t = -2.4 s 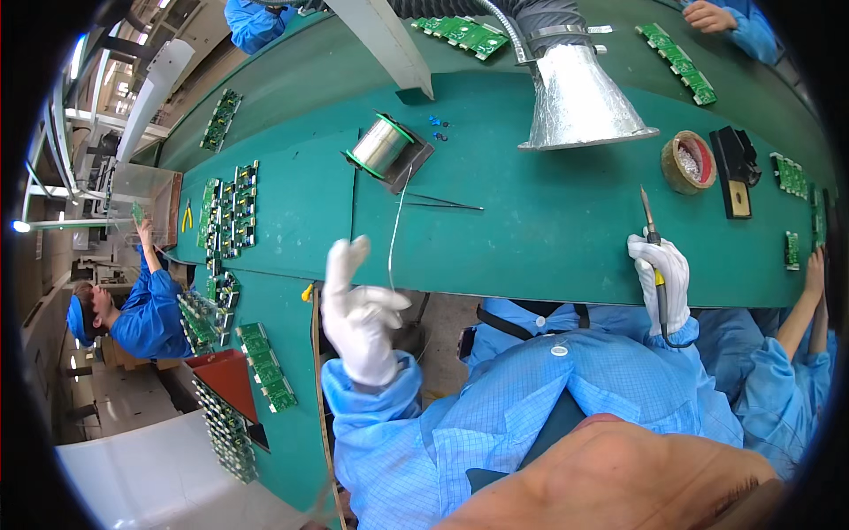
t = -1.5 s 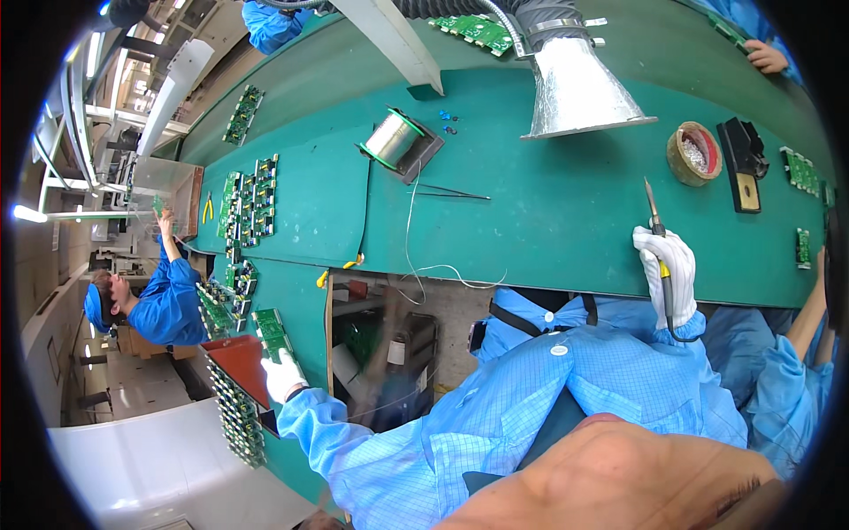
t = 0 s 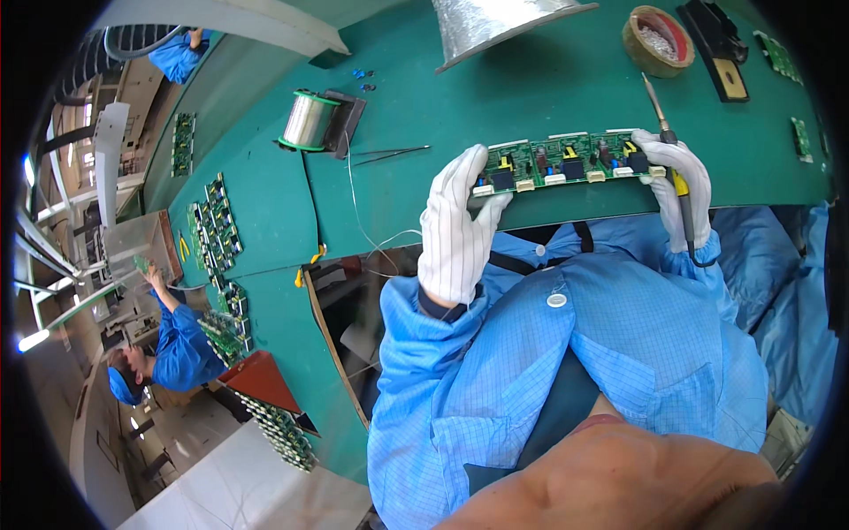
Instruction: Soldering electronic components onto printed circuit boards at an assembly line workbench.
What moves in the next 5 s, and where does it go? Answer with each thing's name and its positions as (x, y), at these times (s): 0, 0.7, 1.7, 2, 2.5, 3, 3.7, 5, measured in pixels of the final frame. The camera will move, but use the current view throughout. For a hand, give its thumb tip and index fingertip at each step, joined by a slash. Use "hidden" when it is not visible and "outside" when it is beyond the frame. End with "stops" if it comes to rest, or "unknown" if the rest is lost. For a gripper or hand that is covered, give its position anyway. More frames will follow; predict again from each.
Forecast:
green circuit board panel: (566, 160) (578, 156) (578, 160) (582, 157) (585, 159) (580, 157) (575, 152) (593, 111)
soldering iron with yellow grip: (675, 166) (681, 163) (692, 180) (694, 178) (693, 175) (697, 173) (700, 170) (721, 145)
solder wire: (371, 242) (371, 242) (371, 242) (371, 242) (371, 242) (371, 242) (371, 242) (391, 158)
left hand: (495, 199)/(479, 149) (507, 193)/(512, 146) (491, 198)/(497, 176) (492, 195)/(498, 179) (488, 201)/(504, 170) (488, 195)/(477, 135) (393, 221)/(328, 194) (481, 118)/(481, 114)
right hand: (647, 172)/(649, 149) (652, 162)/(661, 146) (653, 174)/(673, 160) (656, 172)/(676, 158) (660, 170)/(675, 156) (665, 173)/(678, 152) (670, 157)/(682, 139) (692, 113)/(694, 80)

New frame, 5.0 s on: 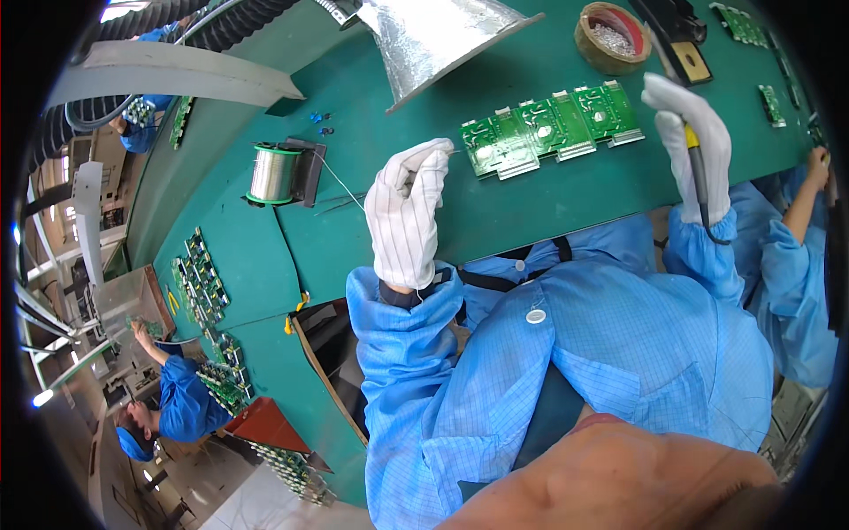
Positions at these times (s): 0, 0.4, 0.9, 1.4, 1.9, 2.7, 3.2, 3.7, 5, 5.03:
soldering iron with yellow grip: (691, 138) (680, 129) (602, 152) (605, 183) (600, 190) (595, 190) (640, 175) (616, 173) (594, 152) (594, 151)
solder wire: (358, 203) (367, 206) (391, 193) (395, 194) (397, 194) (397, 194) (396, 194) (396, 194) (382, 189) (382, 189)
left hand: (441, 153)/(441, 147) (449, 155)/(438, 160) (472, 123)/(465, 124) (481, 140)/(475, 147) (481, 137)/(475, 146) (481, 137)/(476, 147) (483, 141)/(474, 149) (480, 135)/(474, 147) (452, 142)/(451, 143) (452, 142)/(451, 144)
right hand: (658, 110)/(656, 75) (663, 108)/(633, 66) (601, 161)/(573, 117) (574, 178)/(568, 146) (568, 176)/(560, 152) (566, 180)/(555, 154) (614, 153)/(606, 122) (583, 155)/(566, 134) (570, 137)/(542, 109) (571, 135)/(543, 108)

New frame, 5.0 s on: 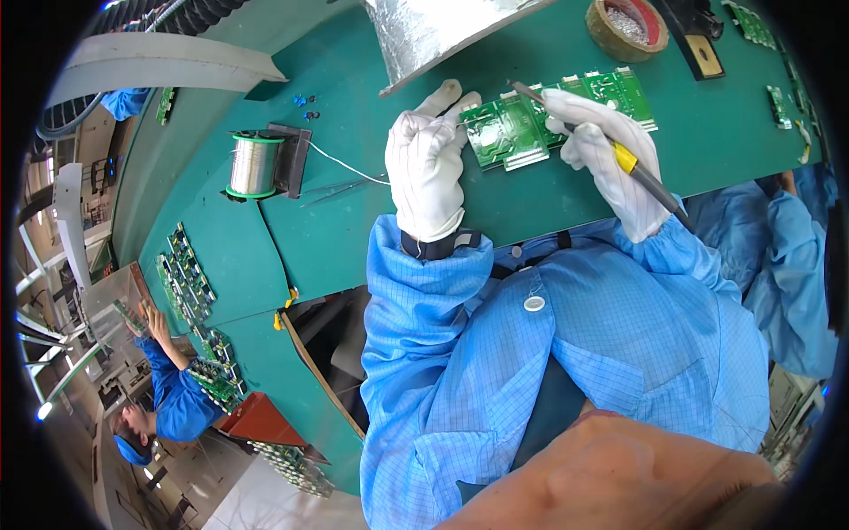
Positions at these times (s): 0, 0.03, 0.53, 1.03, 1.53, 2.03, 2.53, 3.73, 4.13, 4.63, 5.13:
green circuit board panel: (554, 117) (554, 117) (552, 118) (552, 118) (552, 118) (552, 118) (552, 118) (562, 120) (566, 117) (535, 125) (526, 129)
soldering iron with yellow grip: (608, 146) (607, 145) (665, 135) (621, 164) (583, 178) (580, 188) (698, 107) (657, 173) (685, 150) (658, 137) (690, 121)
solder wire: (371, 179) (371, 179) (369, 184) (366, 199) (367, 195) (368, 193) (366, 191) (365, 190) (365, 190) (350, 180) (356, 182)
left hand: (449, 127)/(448, 129) (449, 127)/(448, 130) (439, 120)/(441, 132) (446, 158)/(439, 166) (447, 159)/(441, 167) (448, 156)/(441, 167) (453, 153)/(444, 168) (456, 156)/(445, 166) (457, 157)/(441, 166) (433, 148)/(429, 159) (447, 134)/(438, 139)
right hand: (583, 129)/(551, 95) (585, 126)/(552, 94) (660, 108)/(627, 65) (590, 142)/(559, 124) (540, 161)/(517, 153) (538, 175)/(522, 159) (694, 86)/(678, 54) (642, 142)/(618, 127) (674, 121)/(654, 97) (647, 114)/(624, 82) (671, 88)/(655, 63)

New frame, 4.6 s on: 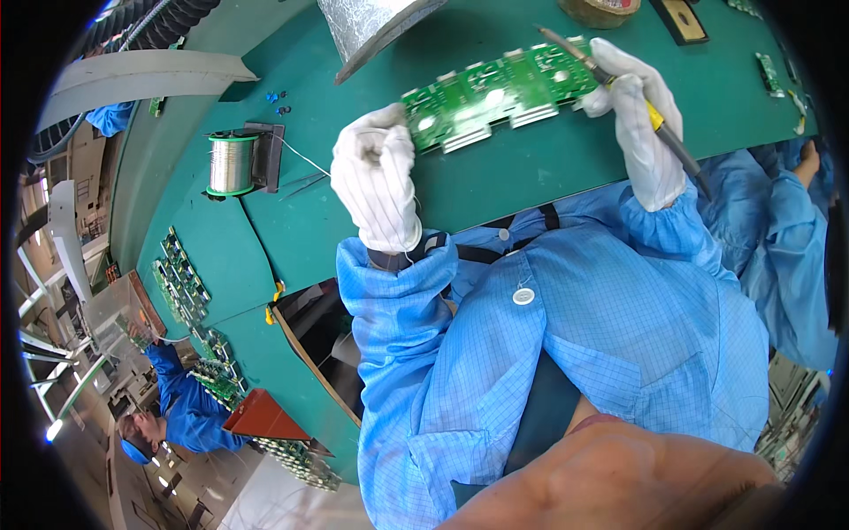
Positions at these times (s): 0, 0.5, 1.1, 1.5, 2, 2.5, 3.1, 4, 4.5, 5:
green circuit board panel: (499, 94) (490, 102) (489, 105) (490, 104) (499, 100) (499, 98) (500, 99) (486, 103) (458, 114) (466, 121)
soldering iron with yellow grip: (639, 101) (674, 83) (597, 114) (594, 111) (582, 154) (586, 153) (634, 106) (622, 109) (669, 84) (651, 120)
solder wire: (321, 170) (325, 170) (346, 171) (348, 172) (346, 172) (347, 171) (343, 172) (327, 163) (349, 164) (358, 159)
left hand: (402, 130)/(400, 142) (414, 114)/(404, 120) (430, 108)/(418, 114) (430, 113)/(416, 123) (429, 123)/(419, 123) (430, 122)/(417, 123) (429, 123)/(418, 128) (441, 141)/(418, 156) (487, 92)/(472, 102) (495, 107)/(486, 114)
right hand: (624, 76)/(598, 46) (648, 48)/(632, 26) (572, 99)/(551, 59) (560, 98)/(546, 61) (544, 138)/(526, 130) (545, 141)/(528, 124) (629, 86)/(601, 48) (615, 91)/(584, 55) (655, 63)/(638, 30) (637, 93)/(605, 75)

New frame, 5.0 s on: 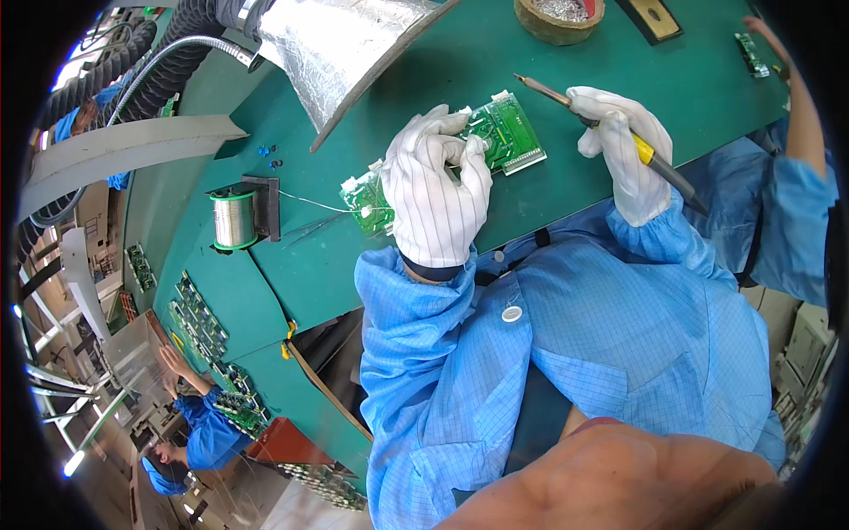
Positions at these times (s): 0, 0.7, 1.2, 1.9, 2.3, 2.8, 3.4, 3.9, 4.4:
green circuit board panel: (444, 162) (446, 162) (450, 158) (438, 157) (438, 158) (446, 157) (447, 161) (419, 144) (414, 141)
soldering iron with yellow grip: (626, 138) (641, 145) (639, 135) (587, 184) (583, 185) (618, 135) (617, 128) (587, 145) (614, 179)
solder wire: (348, 211) (349, 212) (330, 233) (357, 238) (356, 238) (353, 237) (313, 238) (364, 239) (377, 219)
left hand: (471, 144)/(462, 154) (467, 144)/(459, 151) (415, 179)/(414, 192) (457, 171)/(449, 185) (456, 170)/(448, 185) (453, 171)/(445, 186) (384, 211)/(377, 219) (473, 180)/(462, 191) (492, 153)/(481, 161)
right hand: (608, 113)/(576, 96) (629, 116)/(599, 107) (628, 105)/(594, 91) (544, 172)/(530, 162) (546, 171)/(528, 166) (598, 107)/(573, 81) (598, 107)/(575, 77) (556, 139)/(542, 104) (576, 165)/(565, 161)

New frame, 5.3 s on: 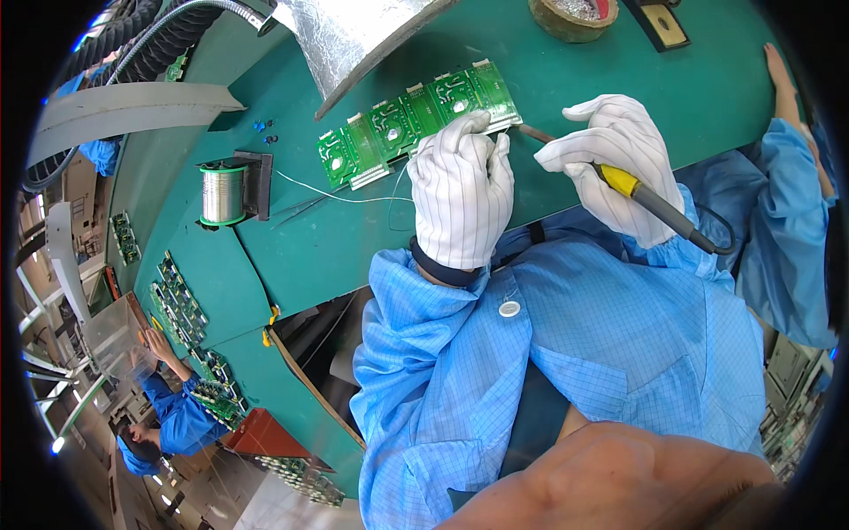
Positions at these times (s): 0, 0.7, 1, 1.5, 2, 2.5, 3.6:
green circuit board panel: (418, 125) (417, 122) (432, 122) (486, 147) (485, 128) (506, 145) (507, 147)
soldering iron with yellow grip: (612, 176) (606, 131) (578, 150) (562, 160) (615, 170) (642, 144) (648, 132)
solder wire: (374, 200) (332, 228) (335, 238) (332, 239) (337, 209) (331, 239) (338, 252)
left hand: (499, 142)/(491, 146) (438, 154)/(429, 164) (448, 165)/(435, 170) (448, 184)/(433, 188) (423, 122)/(412, 113) (409, 163)/(398, 172) (418, 191)/(424, 192)
right hand: (579, 156)/(559, 154) (581, 113)/(562, 87) (548, 150)/(530, 124) (527, 159)/(521, 135) (581, 169)/(577, 148) (618, 129)/(607, 110) (625, 120)/(623, 100)

